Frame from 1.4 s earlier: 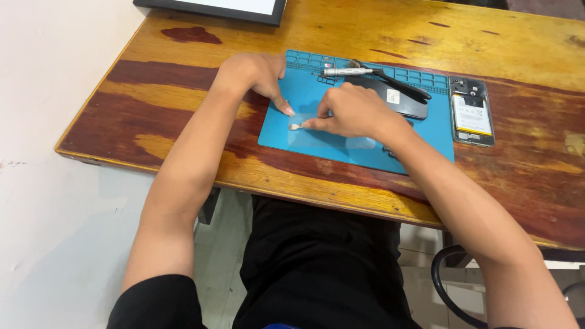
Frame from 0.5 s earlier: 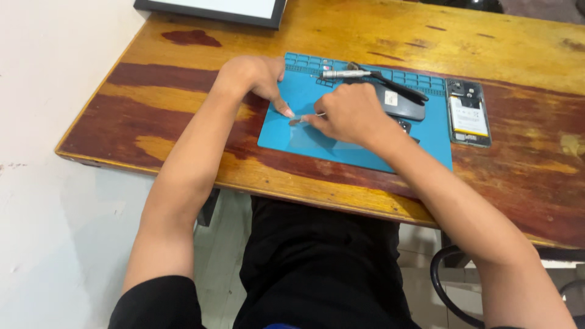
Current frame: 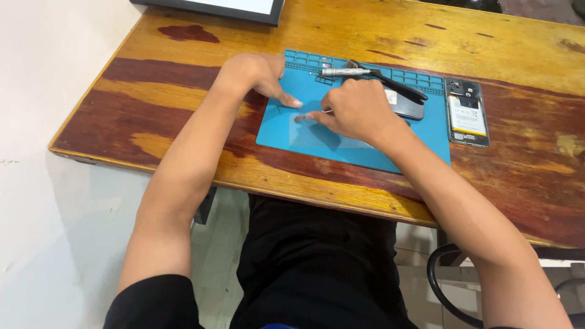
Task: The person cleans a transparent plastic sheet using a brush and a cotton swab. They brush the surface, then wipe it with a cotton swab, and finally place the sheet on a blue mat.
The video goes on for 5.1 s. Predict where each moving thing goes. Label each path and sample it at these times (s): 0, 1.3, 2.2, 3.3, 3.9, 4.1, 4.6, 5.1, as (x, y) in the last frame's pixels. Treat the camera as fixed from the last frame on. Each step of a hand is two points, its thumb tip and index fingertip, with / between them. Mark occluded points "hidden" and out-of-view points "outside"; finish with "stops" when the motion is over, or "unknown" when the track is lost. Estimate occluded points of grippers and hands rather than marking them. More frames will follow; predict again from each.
thin metal spatula tool: (315, 114) (316, 116) (310, 115) (340, 130) (322, 128) stops
left hand: (296, 112)/(276, 76) (293, 115)/(274, 72) (298, 114)/(277, 70) (301, 133)/(277, 68) (293, 129)/(277, 70) (293, 128)/(278, 66) (294, 131)/(279, 67) (298, 123)/(282, 67)
right hand: (309, 119)/(331, 114) (310, 120)/(333, 115) (308, 122)/(330, 116) (337, 136)/(363, 133) (322, 132)/(345, 127) (321, 132)/(344, 126) (323, 130)/(348, 126) (316, 133)/(342, 124)

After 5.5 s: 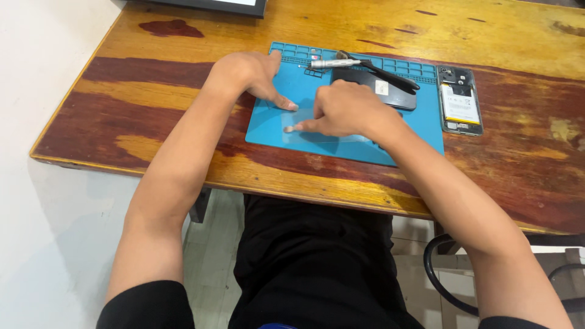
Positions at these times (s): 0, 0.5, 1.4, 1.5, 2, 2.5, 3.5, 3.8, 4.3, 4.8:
thin metal spatula tool: (299, 127) (304, 126) (299, 127) (314, 110) (343, 79) (321, 117) (302, 127) (302, 130) stops
left hand: (290, 116)/(268, 61) (290, 116)/(267, 63) (291, 110)/(271, 64) (285, 90)/(273, 68) (321, 92)/(313, 84) (290, 119)/(288, 51) (294, 122)/(278, 52) stops
right hand: (300, 133)/(329, 127) (302, 131)/(329, 125) (297, 131)/(323, 123) (306, 120)/(329, 114) (335, 84)/(366, 92) (326, 120)/(314, 110) (317, 128)/(294, 124) (315, 132)/(294, 128) (313, 132)/(294, 129) (319, 133)/(298, 130)

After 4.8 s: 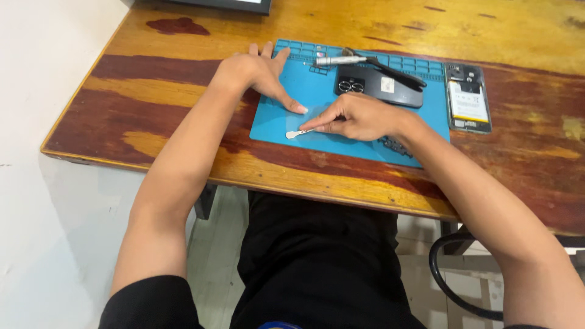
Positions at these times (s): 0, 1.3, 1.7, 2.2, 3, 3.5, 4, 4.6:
clear plastic sheet: (327, 136) (327, 124) (327, 124) (325, 125) (327, 129) stops
thin metal spatula tool: (307, 131) (337, 134) (337, 134) (327, 134) (334, 137) (348, 139) stops
left hand: (296, 118)/(282, 47) (295, 118)/(280, 48) (295, 119)/(281, 49) (295, 118)/(281, 50) (297, 120)/(282, 53) (296, 121)/(282, 55) stops
right hand: (323, 132)/(302, 127) (341, 137)/(321, 134) (340, 136)/(321, 134) (342, 134)/(326, 133) (352, 136)/(335, 135) (357, 138)/(343, 138) stops

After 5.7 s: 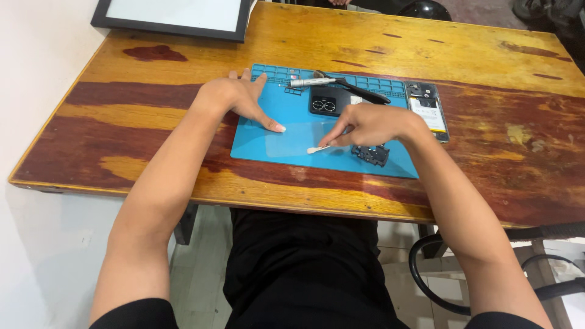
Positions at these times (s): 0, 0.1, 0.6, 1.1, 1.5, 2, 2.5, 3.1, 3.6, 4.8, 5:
thin metal spatula tool: (325, 147) (323, 146) (307, 146) (307, 148) (306, 147) (304, 147) (303, 149) (303, 147) (295, 147) (305, 147) (297, 148)
right hand: (331, 147)/(318, 147) (330, 147)/(318, 146) (332, 146)/(301, 148) (340, 144)/(305, 151) (335, 144)/(304, 149) (336, 135)/(301, 149) stops

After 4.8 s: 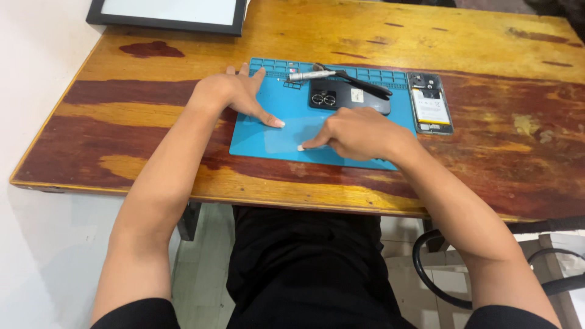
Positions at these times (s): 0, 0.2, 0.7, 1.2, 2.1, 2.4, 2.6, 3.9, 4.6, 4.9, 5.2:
clear plastic sheet: (304, 135) (304, 135) (304, 136) (303, 136) (300, 137) (300, 137) (295, 137) (302, 145) (309, 128) (309, 128) (314, 127)
thin metal spatula tool: (306, 147) (298, 148) (298, 149) (295, 149) (290, 150) (287, 150) (281, 150) (286, 142) (326, 102) (348, 104) (361, 133)
left hand: (275, 131)/(258, 69) (275, 131)/(260, 70) (277, 132)/(259, 70) (277, 132)/(260, 70) (277, 132)/(259, 69) (276, 133)/(258, 71) (276, 133)/(260, 70) (275, 132)/(258, 69) (309, 108)/(302, 104) (294, 98)/(292, 93) (298, 137)/(302, 106)
right hand: (337, 135)/(300, 147) (336, 137)/(299, 148) (331, 138)/(293, 151) (326, 144)/(290, 148) (320, 143)/(284, 149) (319, 144)/(282, 149) (317, 145)/(278, 150) (314, 138)/(281, 143) (332, 104)/(331, 99) (353, 107)/(350, 103) (368, 133)/(364, 131)

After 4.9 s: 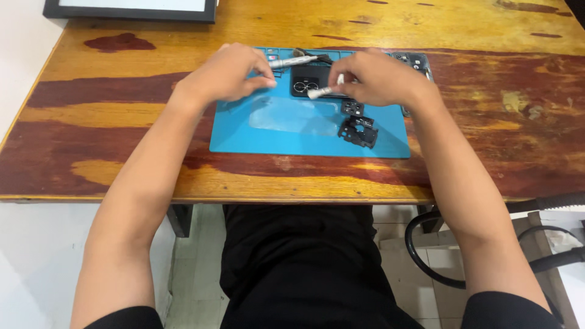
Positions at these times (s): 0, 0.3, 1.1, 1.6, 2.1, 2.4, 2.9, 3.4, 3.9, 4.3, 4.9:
clear plastic sheet: (292, 117) (297, 116) (294, 120) (296, 123) (300, 125) (284, 108) (279, 125) (280, 127) (282, 126) stops
thin metal spatula tool: (331, 90) (346, 120) (341, 125) (351, 110) (356, 103) (357, 78) (339, 105) (337, 111) (339, 113) (333, 113) (333, 111)
left hand: (274, 86)/(271, 81) (280, 127)/(283, 94) (279, 138)/(268, 103) (288, 145)/(288, 106) (286, 141)/(294, 114) (284, 101)/(284, 100) (281, 143)/(289, 108) (283, 149)/(288, 109) (286, 149)/(296, 110) (285, 147)/(295, 109) (282, 147)/(251, 113)
right hand: (336, 93)/(333, 89) (353, 119)/(349, 117) (348, 124)/(335, 122) (367, 109)/(350, 107) (372, 102)/(352, 99) (368, 81)/(350, 76) (354, 109)/(332, 103) (354, 113)/(332, 111) (350, 116)/(331, 112) stops

